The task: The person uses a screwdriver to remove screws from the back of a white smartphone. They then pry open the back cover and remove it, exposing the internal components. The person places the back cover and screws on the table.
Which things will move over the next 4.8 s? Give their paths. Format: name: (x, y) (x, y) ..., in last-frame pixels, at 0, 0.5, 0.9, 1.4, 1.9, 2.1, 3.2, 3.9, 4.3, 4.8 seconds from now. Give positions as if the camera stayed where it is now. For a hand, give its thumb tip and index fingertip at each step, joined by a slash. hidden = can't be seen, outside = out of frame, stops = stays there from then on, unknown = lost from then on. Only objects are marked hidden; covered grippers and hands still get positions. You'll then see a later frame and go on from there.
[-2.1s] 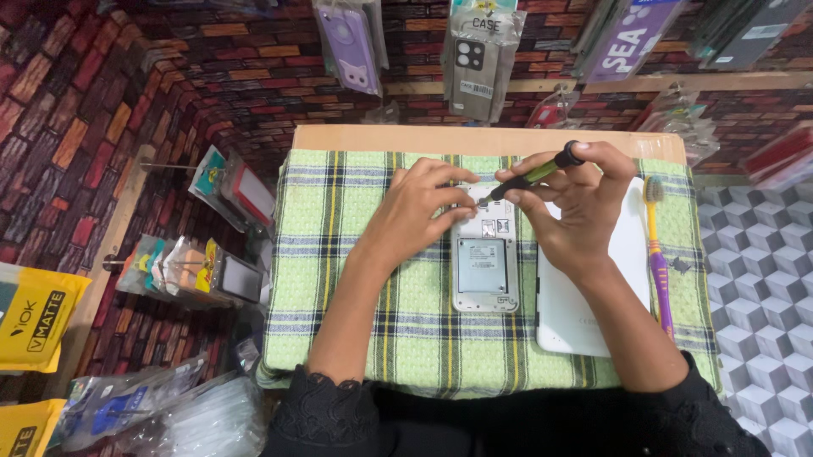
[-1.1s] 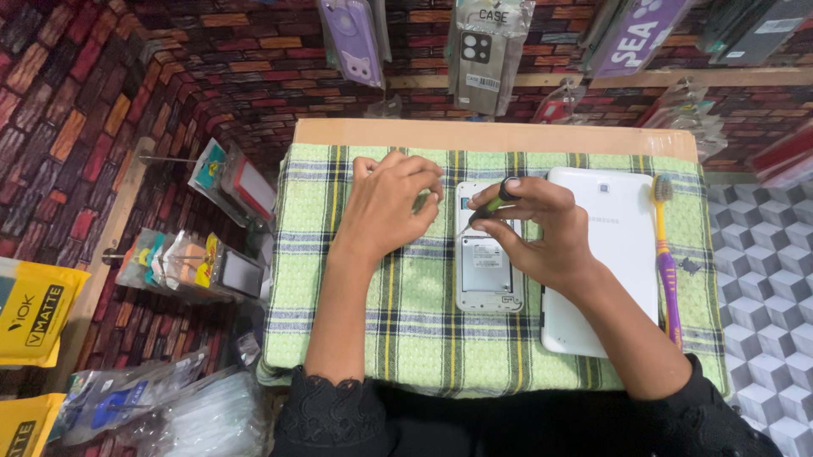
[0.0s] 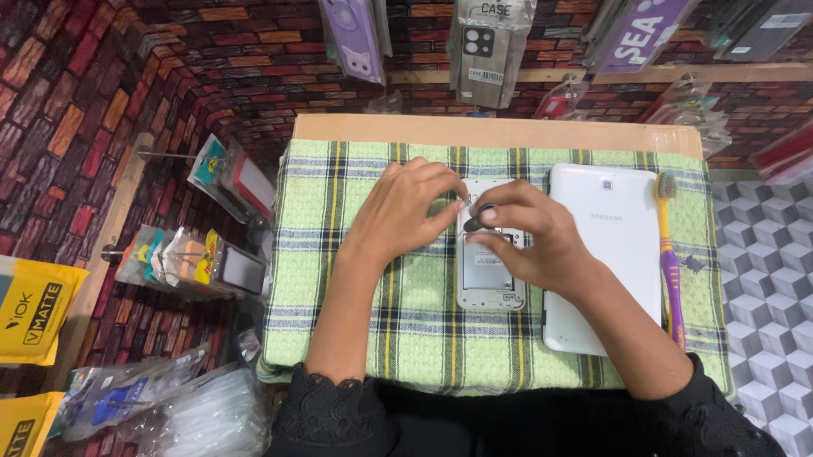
green and black screwdriver: (480, 220) (498, 210) (491, 209) (489, 211) (493, 212) (502, 208) (515, 224) (484, 262) stops
smartphone body: (490, 246) (490, 246) (490, 246) (490, 246) (490, 246) (490, 246) (487, 230) (481, 222) stops
white phone back cover frame: (490, 231) (490, 231) (490, 231) (490, 231) (490, 231) (490, 231) (487, 218) (481, 209) stops
left hand: (458, 208)/(459, 196) (455, 216)/(459, 200) (462, 225)/(465, 207) (458, 235)/(460, 213) (460, 245)/(462, 218) (463, 239)/(465, 229) (479, 227)/(482, 175) (476, 222)/(478, 172) stops
right hand: (471, 240)/(488, 209) (496, 220)/(517, 189) (479, 227)/(504, 189) (475, 231)/(498, 191) (481, 230)/(504, 191) (484, 224)/(519, 186) (508, 240)/(522, 202) (480, 283)/(488, 251) (483, 285)/(484, 255) (482, 285)/(486, 257)

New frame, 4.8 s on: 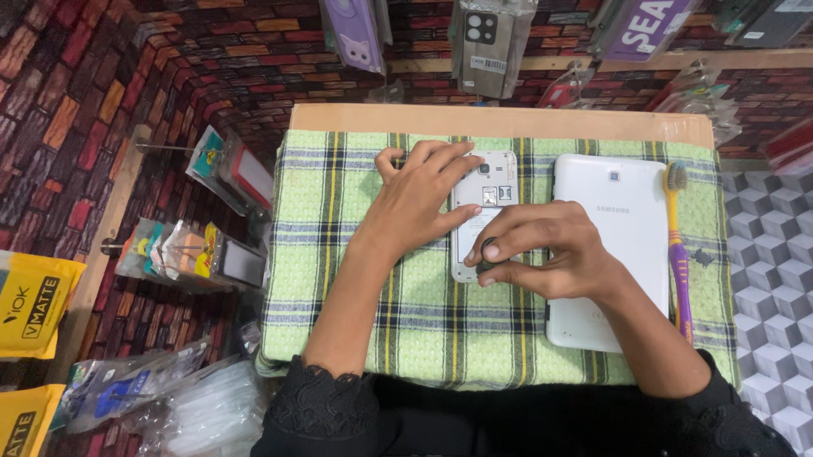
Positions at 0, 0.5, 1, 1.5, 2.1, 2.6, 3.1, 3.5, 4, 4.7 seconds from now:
green and black screwdriver: (486, 259) (483, 258) (500, 195) (572, 233) (555, 252) (551, 263) (551, 257) (561, 248) (552, 254) (556, 244)
left hand: (477, 214)/(478, 163) (475, 213)/(476, 163) (468, 206)/(473, 158) (475, 209)/(475, 160) (475, 214)/(475, 164) (476, 215)/(476, 163) (476, 217)/(476, 165) (474, 216)/(474, 165) (472, 214)/(473, 164) (454, 166)/(458, 151)
right hand: (484, 279)/(488, 250) (486, 278)/(486, 253) (501, 213)/(524, 159) (561, 245)/(611, 215) (547, 267)/(587, 241) (544, 280)/(581, 253) (545, 265)/(584, 247) (565, 254)/(597, 235) (540, 271)/(589, 244) (542, 257)/(590, 230)

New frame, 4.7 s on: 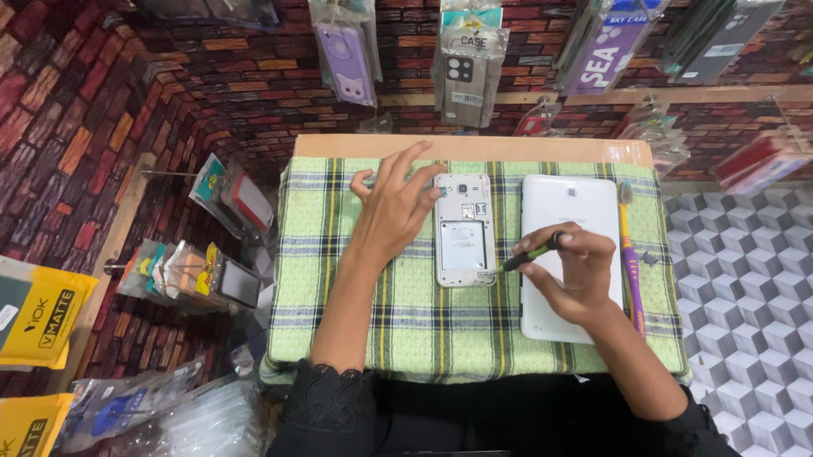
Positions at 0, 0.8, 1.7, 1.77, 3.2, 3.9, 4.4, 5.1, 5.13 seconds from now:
green and black screwdriver: (531, 254) (529, 251) (525, 253) (529, 252) (524, 270) (516, 280) (515, 269) stops
left hand: (439, 187)/(442, 174) (426, 178)/(425, 165) (422, 176)/(425, 169) (423, 178)/(425, 171) (417, 206)/(429, 198) (452, 214)/(447, 194) (460, 225)/(453, 183) (464, 252)/(457, 190) (464, 252)/(457, 190)
right hand: (520, 267)/(559, 239) (530, 262)/(560, 237) (511, 266)/(547, 238) (515, 266)/(554, 238) (513, 281)/(557, 254) (509, 298)/(534, 272) (506, 281)/(539, 254) (529, 276)/(552, 258) (523, 284)/(549, 261)

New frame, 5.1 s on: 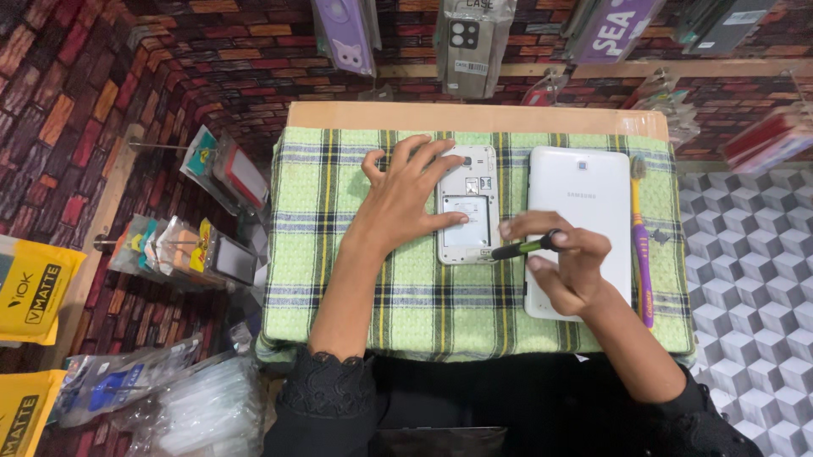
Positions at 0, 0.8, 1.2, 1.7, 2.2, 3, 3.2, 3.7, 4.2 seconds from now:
left hand: (465, 230)/(459, 166) (468, 234)/(463, 172) (466, 222)/(462, 170) (475, 244)/(476, 216) (473, 243)/(471, 221) (479, 218)/(467, 202) (478, 218)/(467, 202) (466, 213)/(464, 195) (470, 205)/(459, 169)
right hand: (525, 263)/(555, 239) (515, 261)/(562, 244) (530, 252)/(562, 234) (529, 251)/(569, 232) (524, 255)/(553, 239) (524, 266)/(557, 247) (526, 255)/(561, 235) (515, 264)/(556, 239) (508, 263)/(544, 240)

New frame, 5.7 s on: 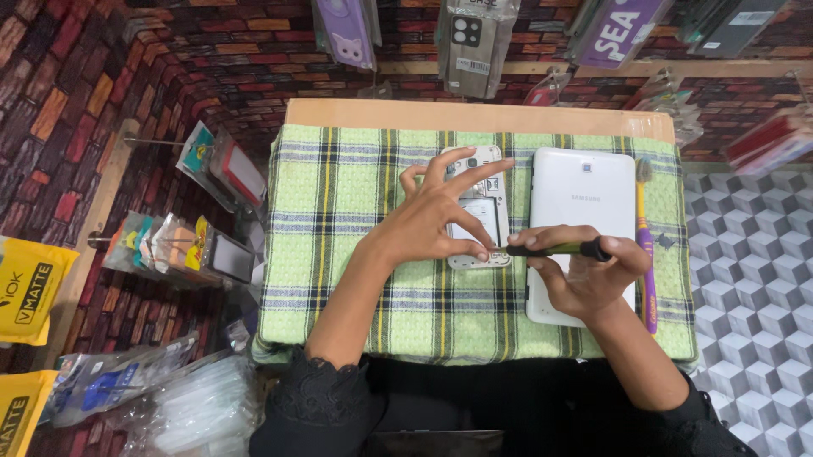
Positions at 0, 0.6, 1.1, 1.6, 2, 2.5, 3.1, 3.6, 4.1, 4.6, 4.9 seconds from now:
green and black screwdriver: (554, 249) (518, 264) (513, 259) (510, 257) (516, 248) (488, 230) (497, 242) (502, 239) (494, 245) (497, 245) (510, 238)
left hand: (481, 269)/(487, 250) (437, 201)/(429, 194) (463, 203)/(452, 191) (469, 214)/(468, 190) (469, 223)/(467, 189) (470, 216)/(469, 186) (470, 210)/(471, 189) (469, 211)/(468, 192) (468, 209)/(467, 191) (468, 209)/(469, 191) (469, 208)/(472, 176)
right hand: (529, 256)/(591, 241) (501, 276)/(542, 252) (500, 272)/(536, 248) (500, 268)/(530, 246) (510, 254)/(543, 236) (474, 258)/(484, 216) (490, 256)/(507, 230) (507, 251)/(522, 224) (481, 267)/(492, 235) (487, 264)/(503, 239) (501, 252)/(524, 226)

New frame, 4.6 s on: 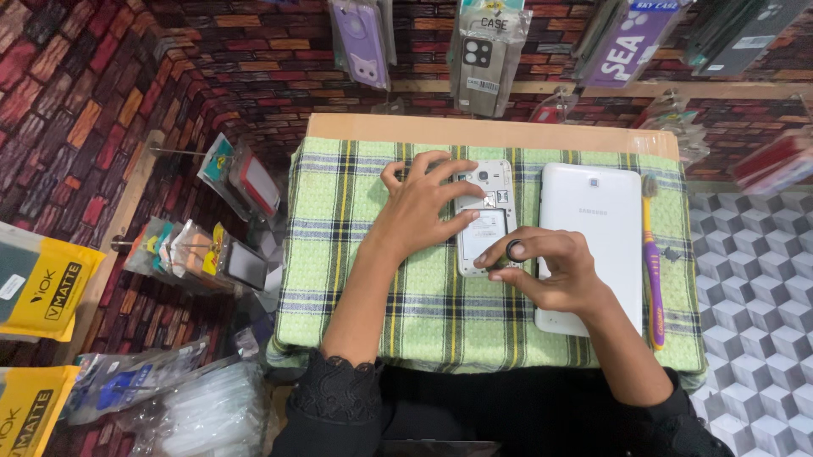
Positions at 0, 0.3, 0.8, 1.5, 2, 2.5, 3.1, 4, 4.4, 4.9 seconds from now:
green and black screwdriver: (506, 256) (518, 249) (595, 174) (551, 200) (548, 202) (545, 200) (542, 201) (575, 194) (585, 192) (589, 192)
white phone back cover frame: (485, 206) (485, 206) (485, 210) (494, 205) (493, 208) (494, 205) (497, 207) (530, 172) (545, 161) (502, 112)
left hand: (477, 222)/(478, 204) (478, 221)/(481, 190) (474, 227)/(456, 168) (485, 233)/(468, 142) (482, 234)/(470, 146) (483, 218)/(465, 138) (481, 219)/(467, 142) (486, 211)/(480, 190) (488, 230)/(485, 222) (437, 180)/(437, 172)
right hand: (495, 275)/(511, 250) (509, 264)/(532, 238) (581, 182)/(608, 149) (503, 225)/(528, 198) (502, 227)/(529, 201) (506, 216)/(531, 195) (510, 217)/(535, 193) (541, 184)/(554, 165) (555, 182)/(569, 159) (559, 181)/(578, 158)

